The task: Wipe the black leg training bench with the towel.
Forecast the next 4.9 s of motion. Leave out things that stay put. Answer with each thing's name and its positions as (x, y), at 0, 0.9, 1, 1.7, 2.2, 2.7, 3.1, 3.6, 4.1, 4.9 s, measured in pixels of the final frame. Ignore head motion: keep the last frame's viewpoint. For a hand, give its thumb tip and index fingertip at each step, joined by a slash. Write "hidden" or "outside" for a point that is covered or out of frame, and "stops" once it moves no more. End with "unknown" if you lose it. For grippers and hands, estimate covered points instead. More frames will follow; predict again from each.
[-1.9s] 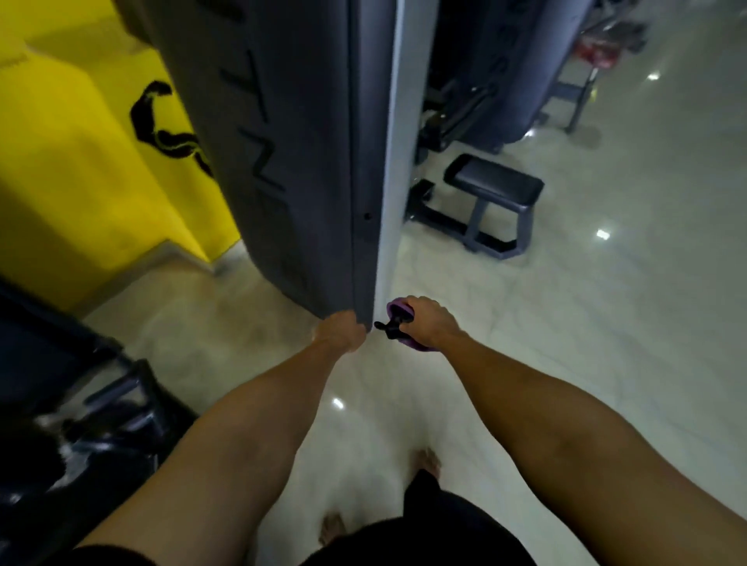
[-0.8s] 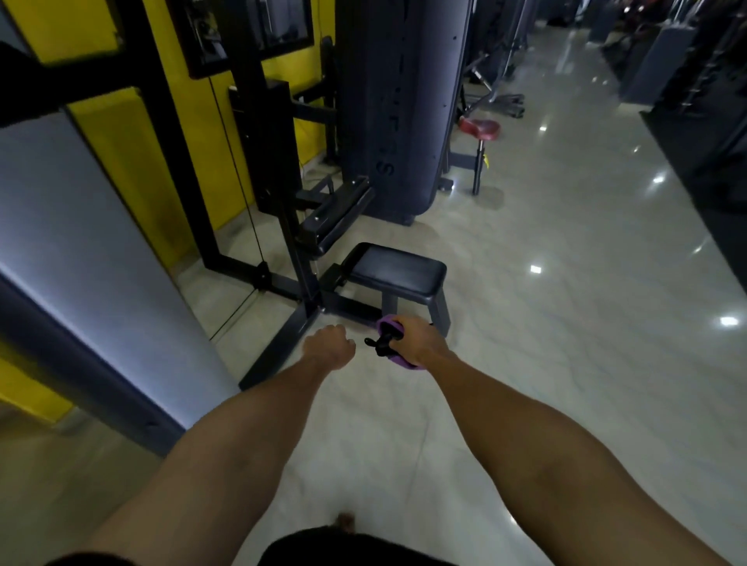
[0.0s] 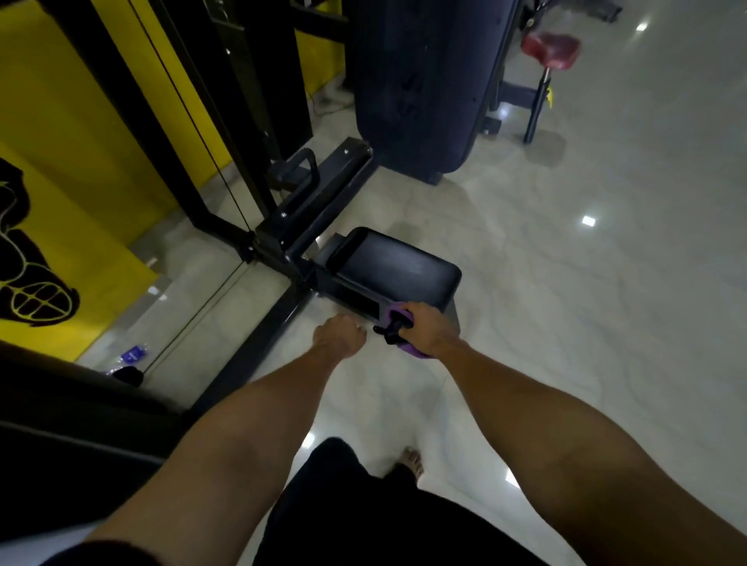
purple and black towel: (397, 326) (360, 261) (353, 261) (350, 245) (349, 236) (347, 239) (364, 248) (370, 245) (382, 236) (377, 232)
left hand: (361, 327)/(351, 323) (343, 274)/(335, 277) (344, 276)/(335, 277) (342, 271)/(330, 268) (340, 266)/(324, 266) (339, 261)/(324, 264) (340, 263)/(325, 265) (345, 263)/(332, 257) (361, 248)/(353, 237) (361, 249)/(353, 239)
right hand: (398, 331)/(403, 310) (360, 260)/(357, 250) (356, 263)/(352, 252) (352, 263)/(346, 251) (353, 246)/(346, 233) (346, 241)/(342, 236) (367, 253)/(359, 246) (375, 261)/(364, 247) (382, 249)/(382, 230) (372, 239)/(376, 226)

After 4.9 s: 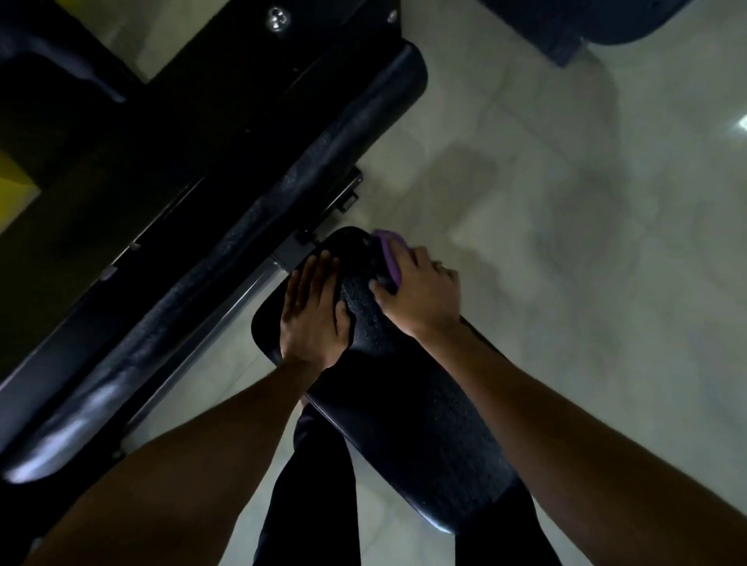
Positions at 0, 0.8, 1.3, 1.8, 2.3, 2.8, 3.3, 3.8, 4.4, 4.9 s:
purple and black towel: (389, 257) (388, 329) (358, 366) (353, 380) (351, 361) (457, 364) (479, 366) (486, 390) (497, 368) (506, 371)
left hand: (338, 298)/(326, 261) (327, 309)/(330, 271) (320, 325)/(327, 286) (319, 345)/(332, 308) (327, 356)/(331, 309) (339, 343)/(352, 310) (342, 345)/(354, 309) (392, 359)/(406, 321) (395, 361)/(407, 322) (436, 349)/(448, 315)
right hand: (370, 278)/(391, 234) (350, 368)/(367, 324) (318, 399)/(341, 354) (314, 416)/(342, 371) (303, 390)/(330, 344) (397, 375)/(436, 338) (421, 375)/(471, 342) (433, 403)/(481, 364) (439, 378)/(485, 339) (461, 393)/(503, 351)

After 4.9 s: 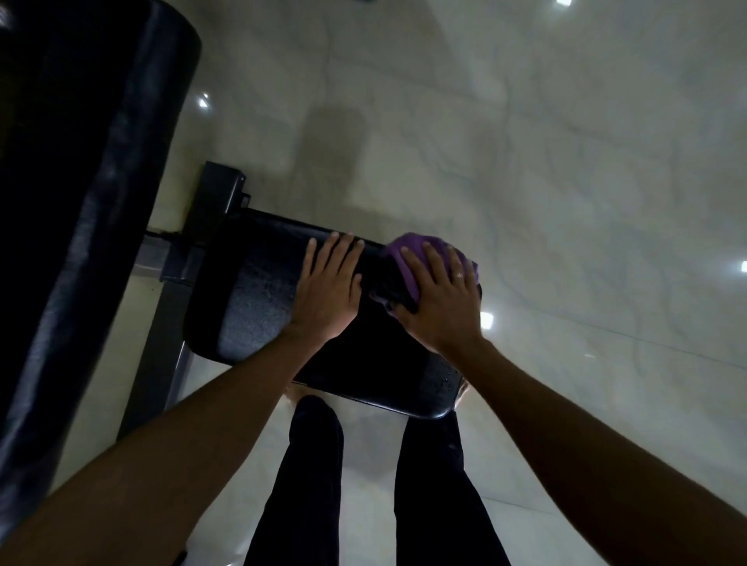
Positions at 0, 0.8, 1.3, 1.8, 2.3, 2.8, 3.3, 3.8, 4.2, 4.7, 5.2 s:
purple and black towel: (420, 264) (426, 261) (437, 306) (426, 347) (412, 364) (396, 385) (454, 347) (469, 374) (632, 368) outside outside
left hand: (357, 276)/(355, 245) (381, 267)/(366, 242) (378, 268)/(369, 241) (363, 334)/(367, 298) (363, 335)/(366, 298) (364, 334)/(366, 297) (363, 335)/(366, 299) (372, 345)/(373, 302) (537, 335)/(515, 294) outside/(730, 183) outside
right hand: (394, 300)/(411, 250) (414, 282)/(437, 245) (409, 353)/(428, 301) (393, 387)/(410, 338) (382, 404)/(394, 357) (405, 421)/(376, 386) (425, 372)/(473, 338) (458, 410)/(481, 360) (644, 390)/(652, 352) outside outside

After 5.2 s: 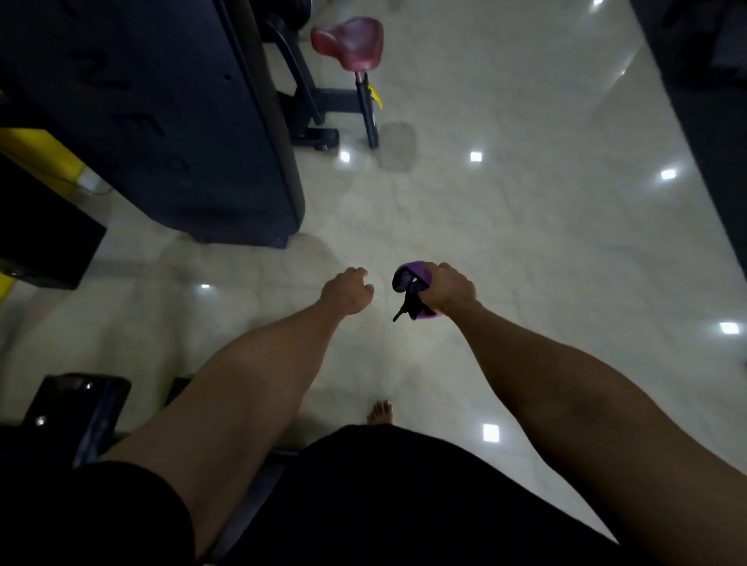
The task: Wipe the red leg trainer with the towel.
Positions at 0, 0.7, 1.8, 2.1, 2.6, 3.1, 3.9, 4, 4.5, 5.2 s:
purple and black towel: (412, 288) (415, 110) outside outside outside outside outside outside outside outside
left hand: (367, 285)/(361, 271) (382, 118)/(371, 115) outside outside outside outside outside stops
right hand: (423, 293)/(421, 270) (424, 106)/(421, 94) outside outside outside outside outside outside outside outside

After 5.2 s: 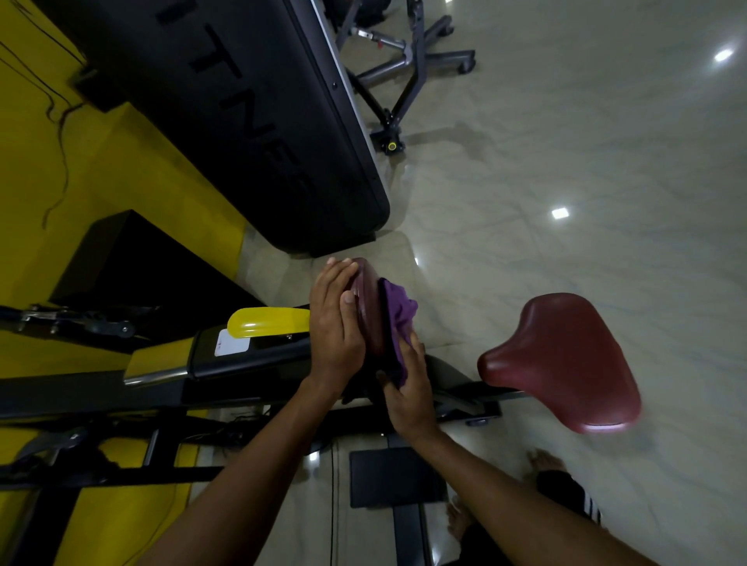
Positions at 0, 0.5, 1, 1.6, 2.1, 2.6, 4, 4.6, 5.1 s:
purple and black towel: (397, 323) (383, 282) (390, 294) (397, 312) (461, 335) (526, 358) (548, 299) (544, 291) (561, 296)
left hand: (342, 290)/(350, 266) (343, 292)/(351, 267) (342, 290)/(351, 267) (345, 288)/(350, 264) (442, 290)/(423, 294) (498, 361)/(484, 367) (520, 323)/(515, 333) stops
right hand: (375, 365)/(397, 324) (391, 289)/(384, 276) (394, 301)/(388, 297) (393, 304)/(386, 310) (430, 317)/(428, 305) (532, 355)/(526, 346) (544, 314)/(553, 294) (542, 296)/(553, 285) (544, 319)/(549, 303)

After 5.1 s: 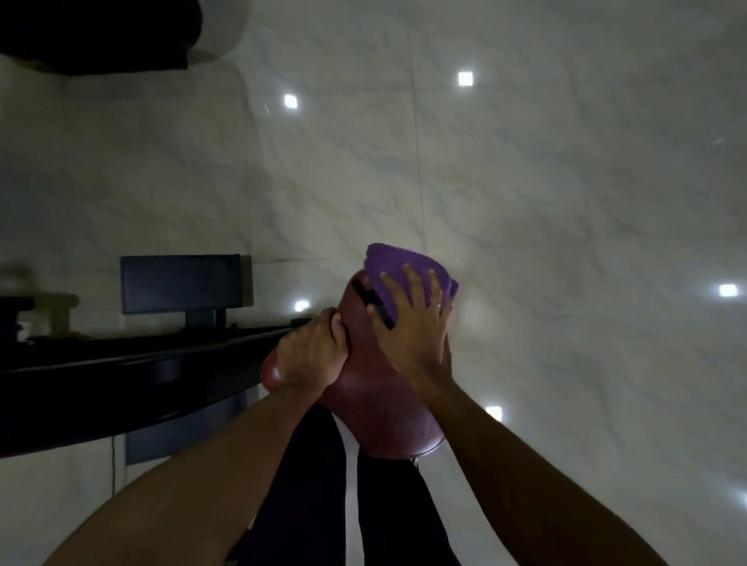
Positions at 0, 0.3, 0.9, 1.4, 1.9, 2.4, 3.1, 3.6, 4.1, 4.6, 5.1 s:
purple and black towel: (405, 280) (423, 300) (439, 304) (448, 334) (429, 371) (406, 393) (352, 366) (426, 408) (434, 424) (440, 331) (441, 380)
left hand: (332, 314)/(332, 327) (334, 315)/(334, 322) (338, 317)/(338, 319) (338, 317)/(336, 319) (337, 330)/(337, 323) (326, 337)/(332, 317) (323, 342)/(322, 323) (334, 333)/(334, 321) (345, 327)/(334, 321) stops
right hand: (371, 316)/(386, 285) (400, 330)/(431, 298) (416, 306)/(451, 310) (408, 339)/(449, 331) (378, 374)/(423, 361) (344, 409)/(398, 382) (305, 401)/(338, 359) (394, 416)/(439, 410) (404, 413)/(444, 436) (395, 333)/(436, 319) (414, 405)/(450, 387)

